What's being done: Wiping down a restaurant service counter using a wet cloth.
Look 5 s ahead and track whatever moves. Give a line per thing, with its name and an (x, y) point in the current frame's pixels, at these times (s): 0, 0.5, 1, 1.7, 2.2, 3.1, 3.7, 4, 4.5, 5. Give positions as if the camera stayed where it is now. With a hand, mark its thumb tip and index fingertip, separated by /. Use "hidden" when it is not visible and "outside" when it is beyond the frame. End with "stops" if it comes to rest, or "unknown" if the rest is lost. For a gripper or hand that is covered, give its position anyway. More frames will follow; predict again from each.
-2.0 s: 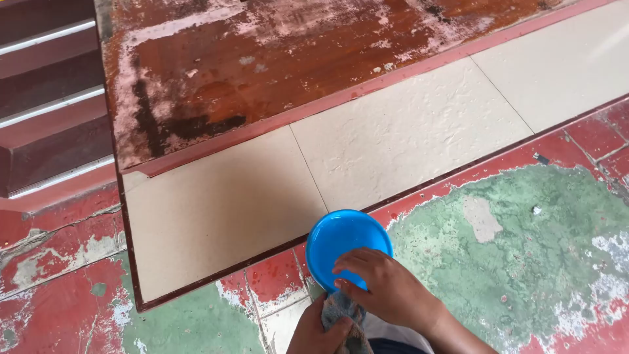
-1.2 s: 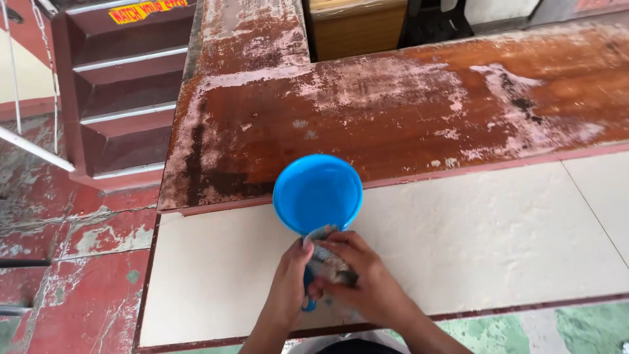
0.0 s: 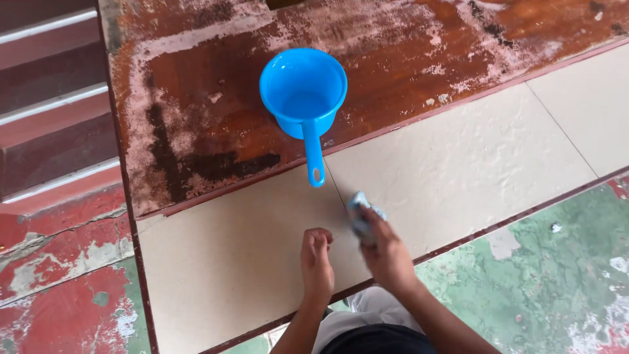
blue striped cloth: (364, 216) (338, 178) (381, 246) (426, 222) (404, 245) (408, 229) (396, 214) (402, 241) (431, 223) (400, 250)
left hand: (322, 238)/(328, 238) (374, 265)/(354, 249) (367, 255)/(342, 247) (374, 250)/(347, 247) (363, 248)/(344, 246) (369, 240)/(345, 232) stops
right hand: (363, 244)/(367, 209) (325, 204)/(320, 178) (386, 285)/(370, 260) (430, 252)/(416, 231) (415, 272)/(400, 240) (419, 244)/(403, 225) (406, 228)/(390, 213) (417, 259)/(399, 242) (443, 240)/(430, 222) (411, 265)/(394, 248)

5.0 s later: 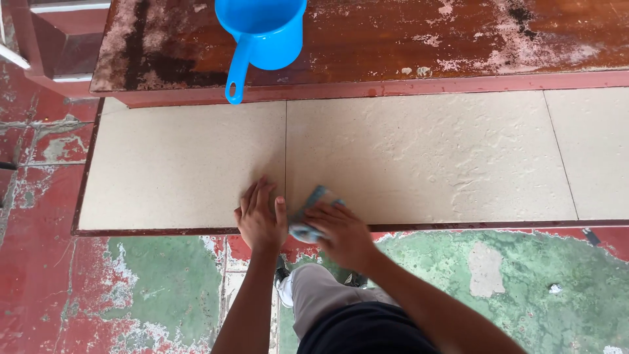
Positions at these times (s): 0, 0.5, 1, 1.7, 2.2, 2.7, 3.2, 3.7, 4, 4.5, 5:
blue striped cloth: (313, 216) (312, 212) (331, 183) (355, 216) (378, 205) (393, 196) (397, 204) (404, 222) (428, 198) (425, 213) (493, 207)
left hand: (281, 196)/(272, 186) (284, 198)/(275, 189) (281, 198)/(274, 188) (279, 194)/(273, 187) (280, 192)/(273, 185) (386, 226)/(367, 201) (391, 226)/(370, 199) (389, 229)/(372, 203) (387, 227)/(371, 201) (446, 210)/(419, 186) (455, 206)/(430, 193)
right hand: (318, 236)/(308, 212) (318, 223)/(304, 217) (335, 195)/(329, 185) (359, 219)/(353, 217) (384, 210)/(377, 208) (402, 208)/(393, 199) (405, 214)/(398, 206) (416, 221)/(409, 218) (436, 208)/(429, 196) (435, 213)/(428, 209) (501, 217)/(491, 215)

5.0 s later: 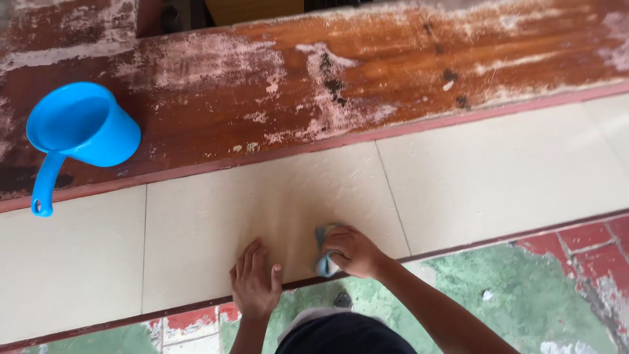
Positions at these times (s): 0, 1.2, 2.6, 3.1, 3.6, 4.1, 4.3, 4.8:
blue striped cloth: (326, 251) (352, 246) (377, 225) (378, 212) (359, 146) (381, 227) (381, 226) (356, 158)
left hand: (279, 261)/(267, 250) (323, 250)/(304, 229) (320, 239)/(306, 230) (379, 238)/(361, 215) (383, 245)/(363, 217) (384, 242)/(362, 215) (381, 242)/(362, 217) (368, 240)/(358, 221)
right hand: (333, 259)/(326, 259) (358, 257)/(352, 254) (376, 242)/(374, 225) (372, 232)/(374, 208) (355, 154)/(362, 138) (377, 252)/(373, 227) (374, 249)/(371, 225) (357, 170)/(358, 152)

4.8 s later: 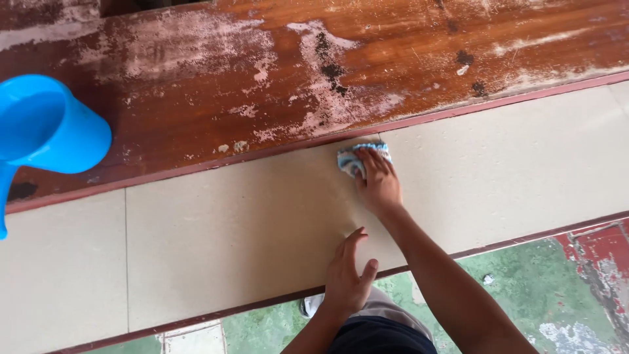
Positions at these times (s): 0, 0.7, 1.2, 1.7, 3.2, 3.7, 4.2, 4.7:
blue striped cloth: (359, 158) (367, 150) (352, 152) (336, 182) (355, 166) (363, 193) (372, 186) (373, 193)
left hand: (375, 259)/(363, 234) (287, 218)/(279, 202) (289, 214)/(282, 205) (336, 267)/(323, 244) (351, 255)/(332, 232) stops
right hand: (360, 171)/(361, 152) (368, 159)/(367, 144) (353, 164)/(349, 151) (346, 186)/(339, 181) (356, 178)/(354, 163) (368, 195)/(363, 193) (373, 192)/(374, 180) (371, 205)/(367, 192)

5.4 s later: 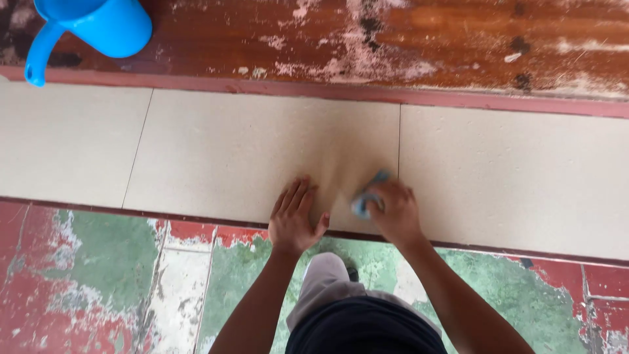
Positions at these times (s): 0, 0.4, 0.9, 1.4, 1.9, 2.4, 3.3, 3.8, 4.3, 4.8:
blue striped cloth: (370, 196) (362, 199) (351, 179) (323, 168) (332, 163) (324, 135) (315, 131) (311, 119) (293, 122) (268, 124)
left hand: (326, 209)/(314, 188) (327, 206)/(314, 185) (325, 210)/(309, 184) (301, 171)/(300, 164) (297, 170)/(294, 155) (301, 168)/(295, 153) (298, 168)/(292, 157) (298, 167)/(293, 158) (236, 148)/(237, 143) (209, 141)/(207, 135)
right hand: (372, 203)/(372, 194) (364, 211)/(366, 196) (349, 192)/(347, 178) (327, 181)/(322, 167) (332, 166)/(334, 161) (317, 144)/(335, 128) (314, 140)/(317, 124) (313, 130)/(317, 105) (297, 130)/(295, 111) (272, 126)/(271, 115)

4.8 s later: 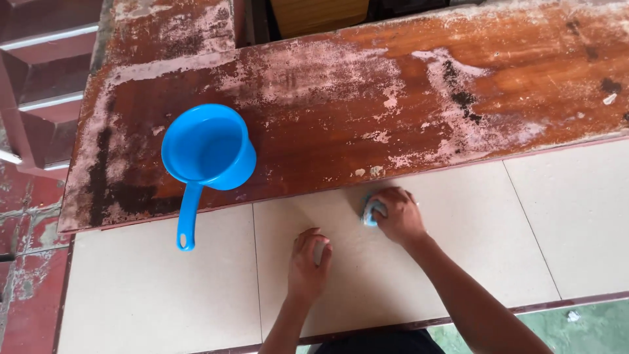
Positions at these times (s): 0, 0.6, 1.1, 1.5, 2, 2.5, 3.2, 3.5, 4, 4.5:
blue striped cloth: (372, 210) (332, 218) (302, 228) (276, 221) (273, 222) (269, 242) (280, 303) (274, 296) (318, 311) (329, 286)
left hand: (328, 247)/(324, 241) (326, 253)/(322, 249) (289, 254)/(290, 247) (273, 260)/(280, 256) (263, 281)/(269, 281) (265, 307)/(267, 306) (273, 315)/(265, 308) (275, 312)/(264, 305) (268, 313)/(261, 305) (270, 312)/(261, 305)
right hand: (377, 212)/(373, 201) (337, 223)/(331, 208) (306, 234)/(299, 222) (284, 222)/(274, 208) (278, 223)/(269, 213) (278, 242)/(266, 236) (281, 300)/(272, 292) (282, 301)/(271, 287) (323, 308)/(314, 300) (338, 291)/(328, 279)

